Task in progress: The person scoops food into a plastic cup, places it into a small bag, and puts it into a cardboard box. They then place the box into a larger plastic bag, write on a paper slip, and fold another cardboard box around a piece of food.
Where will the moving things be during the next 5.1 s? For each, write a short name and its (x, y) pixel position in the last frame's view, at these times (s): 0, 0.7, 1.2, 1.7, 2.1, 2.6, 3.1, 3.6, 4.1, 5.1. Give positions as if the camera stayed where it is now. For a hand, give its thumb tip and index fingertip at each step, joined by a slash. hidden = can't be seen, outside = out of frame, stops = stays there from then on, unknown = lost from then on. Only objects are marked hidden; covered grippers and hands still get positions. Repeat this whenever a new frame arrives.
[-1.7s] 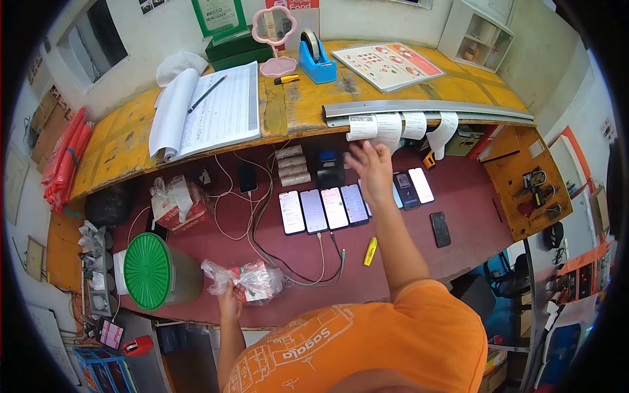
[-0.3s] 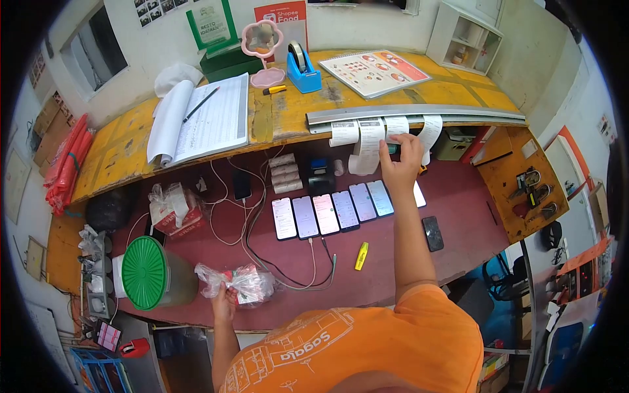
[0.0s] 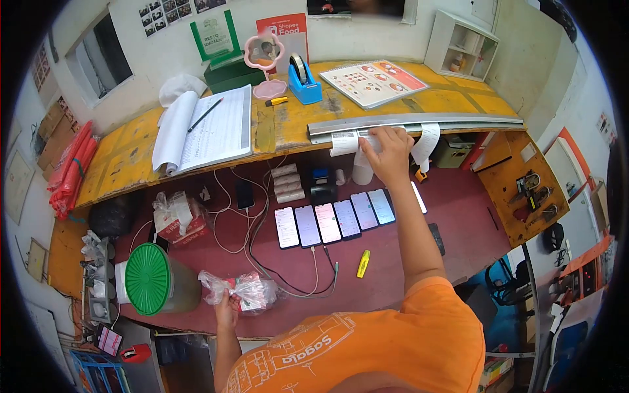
long white printed receipt: hidden hidden hidden hidden hidden hidden hidden outside (349, 7) (125, 330)
left hand: (224, 289)/(227, 288) (225, 290)/(226, 289) (225, 290)/(226, 289) (225, 290)/(228, 291) (230, 292)/(230, 291) (229, 293)/(227, 290) (228, 293)/(228, 292) (228, 293)/(228, 292) (228, 292)/(226, 290) (140, 330)/(124, 319)
right hand: (363, 141)/(373, 133) (345, 201)/(350, 185) (353, 218)/(356, 208) (351, 221)/(354, 212) (385, 101)/(381, 86) (377, 71)/(383, 85) (377, 72)/(379, 85) (373, 36)/(368, 40) (350, 17)/(374, 4) (149, 332)/(142, 324)

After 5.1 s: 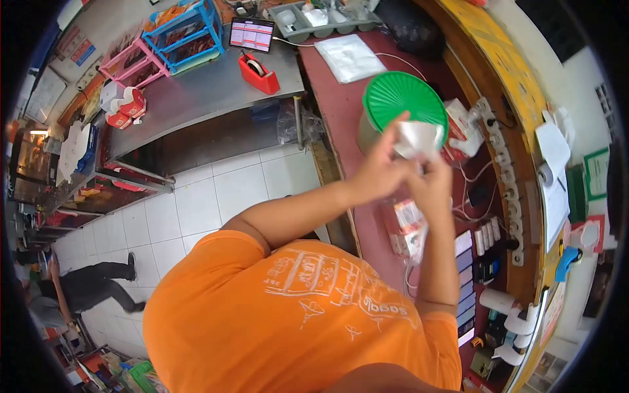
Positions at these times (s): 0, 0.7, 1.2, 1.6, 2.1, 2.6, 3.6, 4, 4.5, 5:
clear plastic bag with red food boxes: (407, 228) (407, 228) (407, 228) (407, 228) (407, 228) (420, 227) (438, 227) (423, 217) (422, 208) (420, 207)
long white printed receipt: (418, 139) (208, 60) (206, 49) (245, 54) (399, 217) (432, 253) (411, 232) (432, 251) (434, 242) (432, 239)
left hand: (419, 162)/(409, 118) (199, 49)/(203, 47) (215, 45)/(216, 40) (242, 61)/(247, 53) (383, 219)/(399, 221) (422, 249)/(434, 252) (410, 225)/(417, 228) (425, 251)/(429, 250) (424, 239)/(440, 218) (420, 242)/(439, 218)
right hand: (405, 165)/(408, 149) (234, 81)/(237, 74) (270, 73)/(274, 71) (290, 87)/(294, 89) (411, 244)/(409, 243) (442, 283)/(441, 284) (422, 288)/(420, 290) (438, 280)/(436, 281) (435, 231)/(433, 234) (434, 245)/(442, 255)

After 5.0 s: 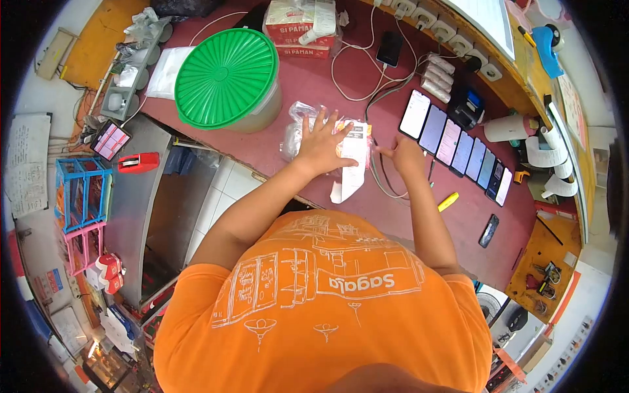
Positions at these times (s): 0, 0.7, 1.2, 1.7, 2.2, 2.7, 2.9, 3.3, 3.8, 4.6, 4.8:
clear plastic bag with red food boxes: (322, 135) (522, 136) (585, 106) hidden hidden hidden hidden hidden hidden hidden hidden
long white printed receipt: (353, 160) (548, 195) hidden hidden hidden hidden hidden hidden hidden hidden hidden
small highlighted paper slip: (122, 270) (122, 270) (122, 270) (122, 270) (122, 270) (123, 266) (124, 259) (115, 244) (111, 232) (122, 224) (123, 224)
black pen: hidden hidden hidden hidden hidden hidden (96, 197) (106, 226) (116, 231) (116, 218) (118, 212)
left hand: (353, 166)/(351, 125) (159, 208)/(167, 36) (145, 151)/(150, 136) (157, 154)/(163, 146) (115, 239)/(116, 235) (124, 268)/(123, 266) (125, 263)/(125, 265) (114, 247)/(114, 245) (111, 233)/(105, 230) (128, 232)/(121, 222) (128, 232)/(121, 222)
right hand: (375, 151)/(395, 150) (588, 125)/(581, 114) unknown

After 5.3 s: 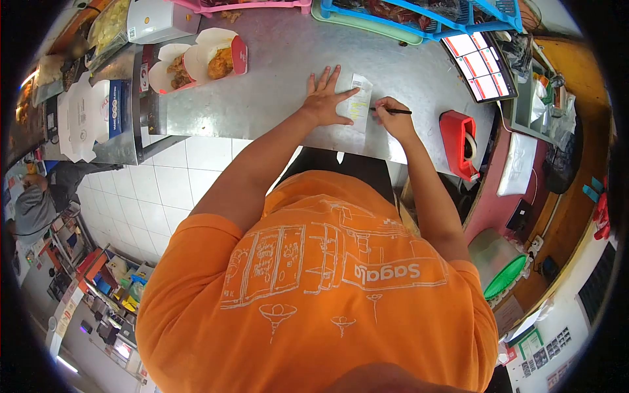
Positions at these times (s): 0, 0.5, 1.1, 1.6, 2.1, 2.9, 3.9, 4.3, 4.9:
small highlighted paper slip: (360, 102) (359, 102) (360, 103) hidden hidden (359, 102) (359, 103) (361, 102) (422, 101)
black pen: (391, 110) (384, 111) (380, 111) (388, 116) (380, 116) (377, 127) (377, 139) (420, 140) (481, 144)
right hand: (377, 106)/(375, 107) (370, 109)/(369, 106) (367, 109)/(367, 104) (376, 110)/(376, 107) (369, 112)/(371, 107) (367, 123)/(369, 118) (368, 137)/(367, 132) (450, 130)/(451, 130) (473, 136)/(471, 135)

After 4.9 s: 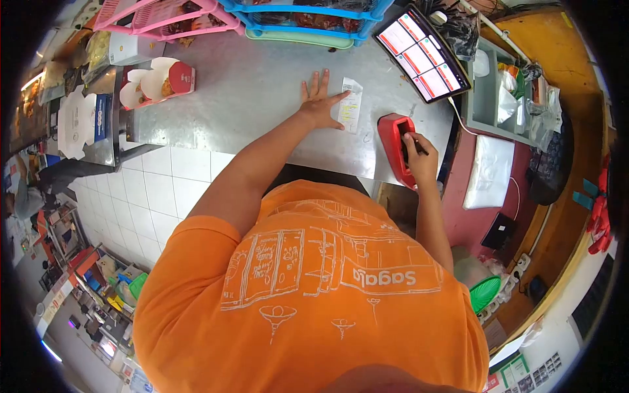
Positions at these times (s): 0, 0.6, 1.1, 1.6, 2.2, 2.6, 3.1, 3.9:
small highlighted paper slip: (350, 105) (362, 107) stops
red tape dispenser: (399, 148) (400, 151) (389, 156) stops
red paper box of fried food: (170, 79) (170, 79) (170, 79) (170, 79) (181, 79) (218, 120) (216, 117) (219, 123)
left hand: (339, 129)/(348, 93) (353, 132)/(361, 94) (353, 132)/(360, 95) (340, 104)/(314, 74) (177, 100)/(170, 89) (189, 100)/(201, 94) (205, 142)/(207, 115) (221, 127)/(219, 119)
right hand: (406, 136)/(408, 137) (388, 137)/(406, 113) (378, 150)/(390, 126) (372, 149)/(384, 129) (273, 112)/(273, 99) (253, 111)/(256, 105) (225, 113)/(235, 84) (230, 130)/(223, 107)

